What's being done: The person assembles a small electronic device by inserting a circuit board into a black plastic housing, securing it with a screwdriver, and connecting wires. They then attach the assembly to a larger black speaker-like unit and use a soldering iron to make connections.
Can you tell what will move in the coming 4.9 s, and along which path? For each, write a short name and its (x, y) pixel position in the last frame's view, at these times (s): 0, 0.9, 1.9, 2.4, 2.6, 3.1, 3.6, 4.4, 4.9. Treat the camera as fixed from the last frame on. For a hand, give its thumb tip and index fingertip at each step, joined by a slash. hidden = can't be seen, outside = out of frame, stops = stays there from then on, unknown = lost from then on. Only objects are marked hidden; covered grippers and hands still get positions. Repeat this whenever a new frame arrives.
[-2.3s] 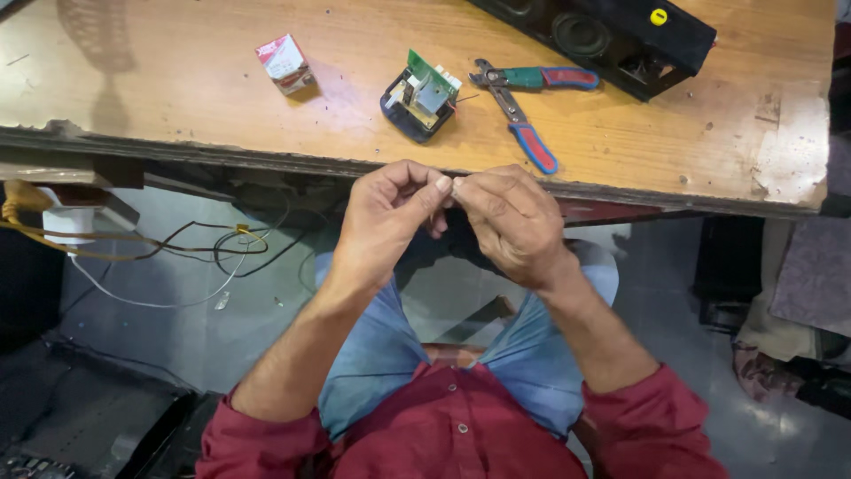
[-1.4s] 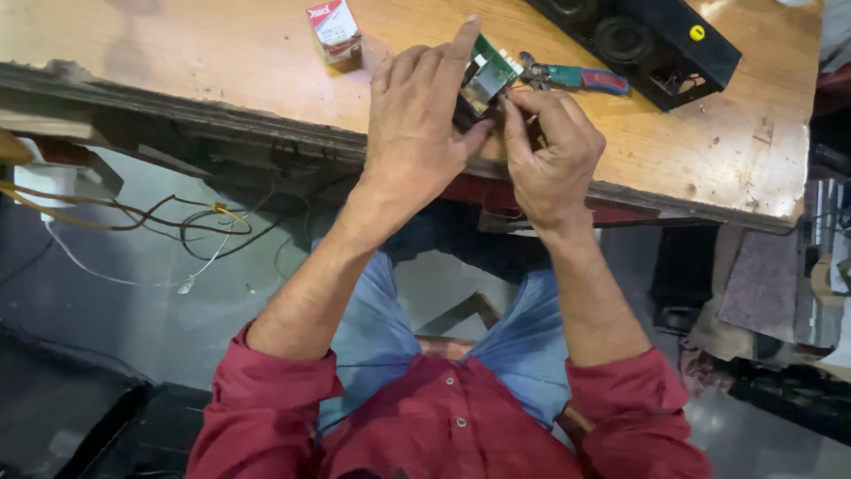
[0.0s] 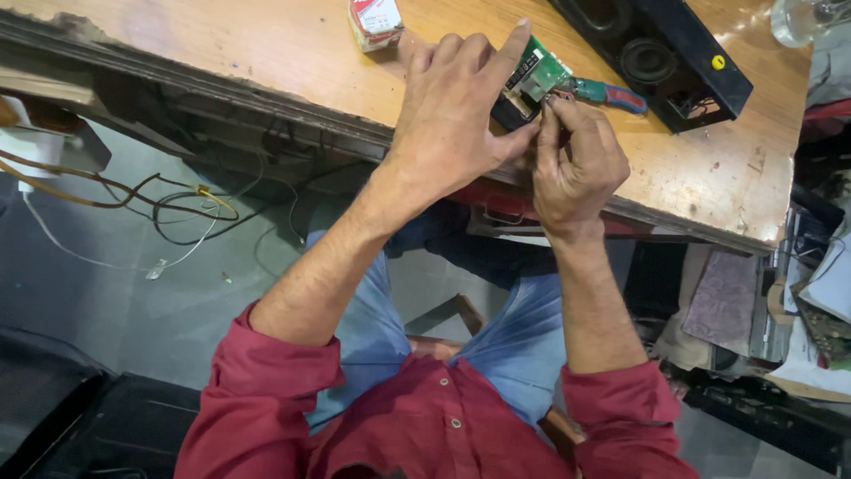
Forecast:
green circuit board in black plastic housing: (529, 85) (525, 90) (532, 90) (508, 91) (508, 91) (508, 91) (508, 91) (508, 91) (516, 106)
long yellow-handled screwdriver: hidden hidden hidden hidden hidden hidden (88, 245) (767, 315) outside
tiny screw: (547, 98) (535, 112) hidden hidden hidden hidden hidden hidden hidden
left hand: (532, 128)/(520, 20) (512, 135)/(532, 27) (507, 157)/(507, 41) (212, 171)/(204, 144) (200, 128)/(155, 83) (172, 97)/(156, 81) (41, 281)/(40, 282) (610, 308)/(616, 212) (569, 187)/(616, 106)
right hand: (548, 109)/(555, 100) (545, 133)/(539, 113) (536, 154)/(525, 139) (488, 259)/(477, 261) (401, 270)/(392, 258) (349, 273)/(341, 260) (283, 276)/(273, 249) (662, 346)/(668, 318) outside

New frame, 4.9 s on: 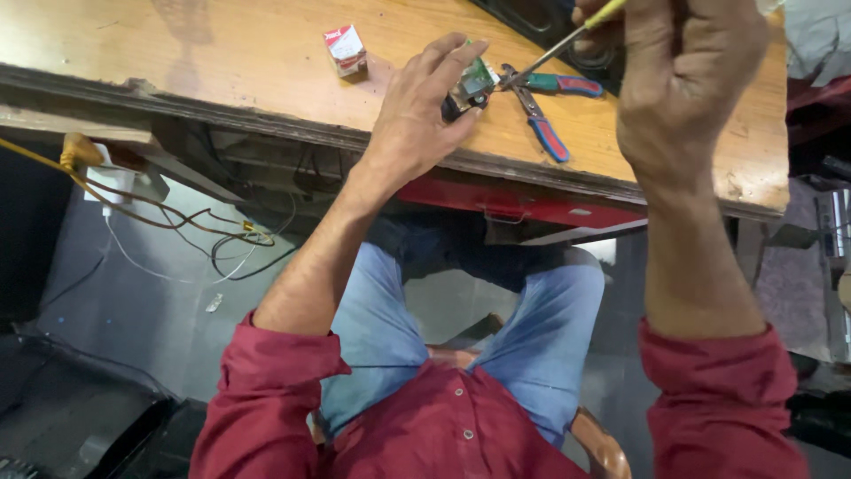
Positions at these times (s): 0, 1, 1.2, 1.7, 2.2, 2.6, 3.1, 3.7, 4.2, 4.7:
green circuit board in black plastic housing: (469, 87) (474, 80) (473, 81) (472, 85) (470, 84) (470, 83) (475, 84) (483, 80) stops
long yellow-handled screwdriver: (602, 15) (523, 25) (523, 28) (518, 28) (517, 33) (498, 28) (526, 20) (526, 13) (517, 10) (516, 5)
left hand: (475, 114)/(479, 40) (466, 104)/(474, 38) (465, 105)/(473, 39) (466, 106)/(474, 42) (465, 104)/(475, 41) (463, 107)/(473, 37) (467, 99)/(472, 32) stops
right hand: outside/(611, 5) (547, 7)/(524, 8) (543, 14)/(523, 12) (533, 8)/(524, 11) (512, 10)/(508, 3) (507, 2)/(500, 18) (512, 7)/(509, 5) outside/(517, 8) outside outside

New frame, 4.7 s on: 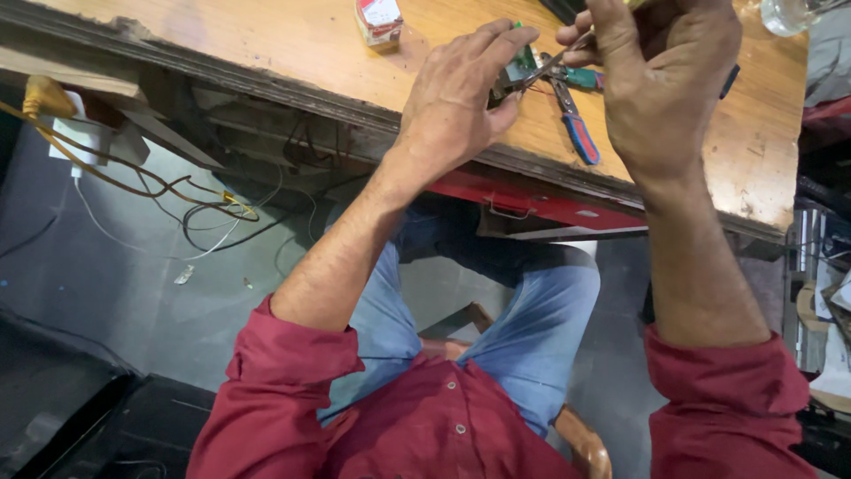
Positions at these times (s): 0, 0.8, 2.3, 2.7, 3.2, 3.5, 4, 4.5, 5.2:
long yellow-handled screwdriver: (612, 16) (652, 26) (655, 25) (657, 27) (663, 13) (641, 16) (614, 21) (626, 31) (630, 29)
right hand: outside/(595, 7) (616, 28)/(617, 28) (629, 31)/(613, 27) (609, 23)/(607, 27) (636, 4)/(624, 19) (648, 10)/(620, 19) (610, 7)/(598, 14) (635, 25)/(612, 28) (641, 22)/(596, 29)

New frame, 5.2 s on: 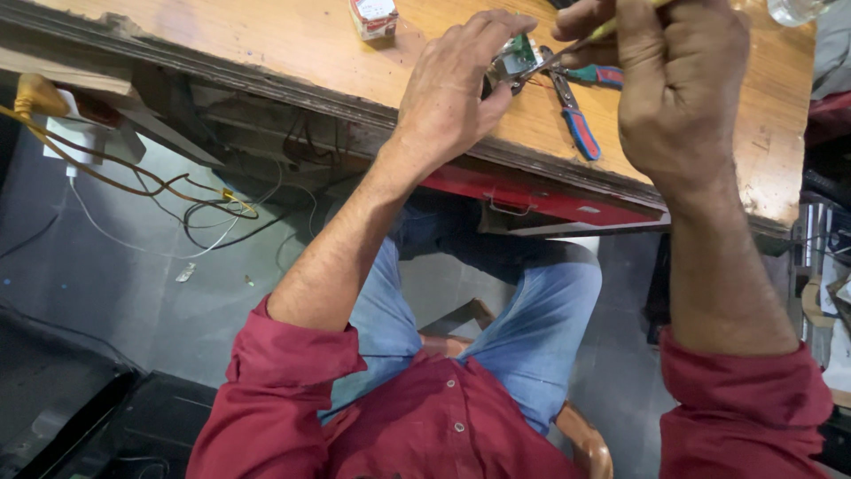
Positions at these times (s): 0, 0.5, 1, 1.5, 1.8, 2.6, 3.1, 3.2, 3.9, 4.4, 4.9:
green circuit board in black plastic housing: (512, 64) (512, 65) (511, 65) (511, 64) (511, 63) (511, 67) (512, 57) (515, 48) (518, 25) (514, 38) (534, 11)
long yellow-handled screwdriver: (630, 17) (624, 26) (620, 12) (619, 11) (615, 22) (619, 34) (817, 45) (786, 51) (597, 27) (598, 24) (614, 20)
left hand: (506, 83)/(529, 18) (501, 84)/(527, 20) (505, 84)/(528, 16) (504, 83)/(530, 18) (502, 86)/(527, 17) (503, 92)/(529, 23) (510, 98)/(517, 4) (520, 87)/outside (516, 57)/outside (511, 83)/outside (510, 40)/outside
right hand: (642, 9)/(595, 18) (638, 9)/(602, 9) (624, 6)/(602, 6) (593, 5)/(590, 6) outside/(594, 19) (629, 16)/(599, 29) (808, 32)/(783, 28) (759, 31)/(732, 36) (558, 58)/(545, 42) (546, 60)/(554, 23) (529, 52)/(562, 25)

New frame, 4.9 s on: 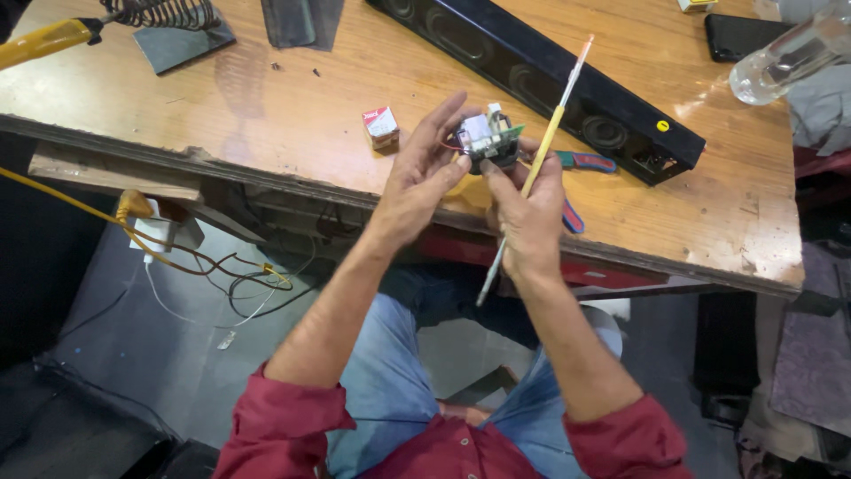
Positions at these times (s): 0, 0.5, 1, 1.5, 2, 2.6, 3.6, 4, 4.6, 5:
green circuit board in black plastic housing: (489, 140) (437, 130) (237, 156) (170, 156) (166, 125) (191, 121) (305, 128) (316, 125) (343, 133) (353, 128)
long yellow-handled screwdriver: (544, 150) (515, 152) (460, 132) (391, 84) stops
tiny screw: (275, 65) (275, 65) (275, 65) (275, 65) (254, 51) (286, 48) (371, 128) (376, 128) (400, 138) hidden
left hand: (469, 163)/(463, 89) (421, 121)/(424, 91) (215, 153)/(206, 115) (137, 155)/(156, 123) (134, 108)/(176, 116) (156, 98)/(204, 106) (281, 96)/(323, 109) (296, 93)/(333, 108) (329, 101)/(360, 112) (343, 98)/(371, 109)
right hand: (490, 169)/(518, 145) (465, 170)/(487, 155) (463, 149)/(469, 132) (342, 83)/(345, 77) (227, 52)/(225, 39) (243, 50)/(248, 49) (344, 132)/(338, 123) (351, 136)/(344, 126) (383, 148)/(372, 126) (388, 145)/(378, 130)

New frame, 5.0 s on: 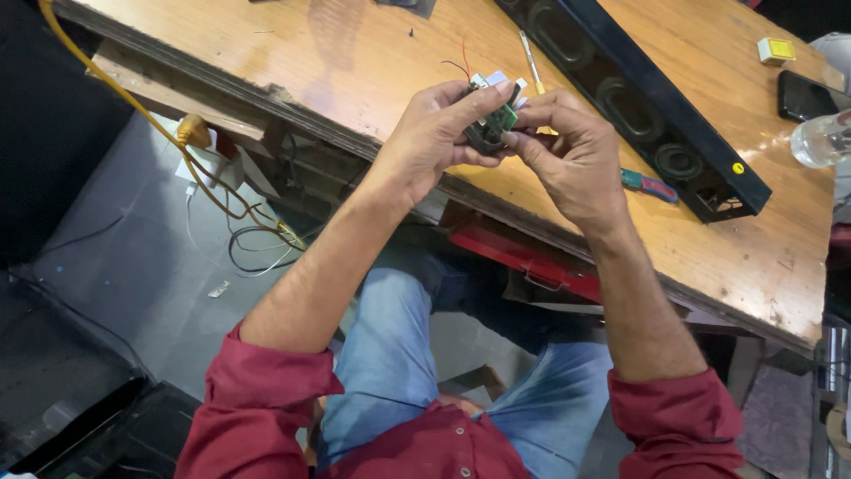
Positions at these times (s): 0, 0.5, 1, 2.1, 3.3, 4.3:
green circuit board in black plastic housing: (491, 117) (507, 128) (516, 132) (517, 134) (514, 147) (508, 150)
long yellow-handled screwdriver: (539, 84) (539, 84) (539, 84) (556, 133) (732, 110) (589, 108)
left hand: (501, 86)/(507, 102) (516, 103)/(522, 111) (525, 106)/(532, 115) (520, 101)/(528, 117) (520, 114)/(524, 124) (514, 121)/(524, 127)
right hand: (511, 141)/(509, 124) (518, 157)/(526, 137) (528, 155)/(534, 143) (555, 142)/(569, 135) (808, 79)/(775, 118) (658, 78)/(617, 105)

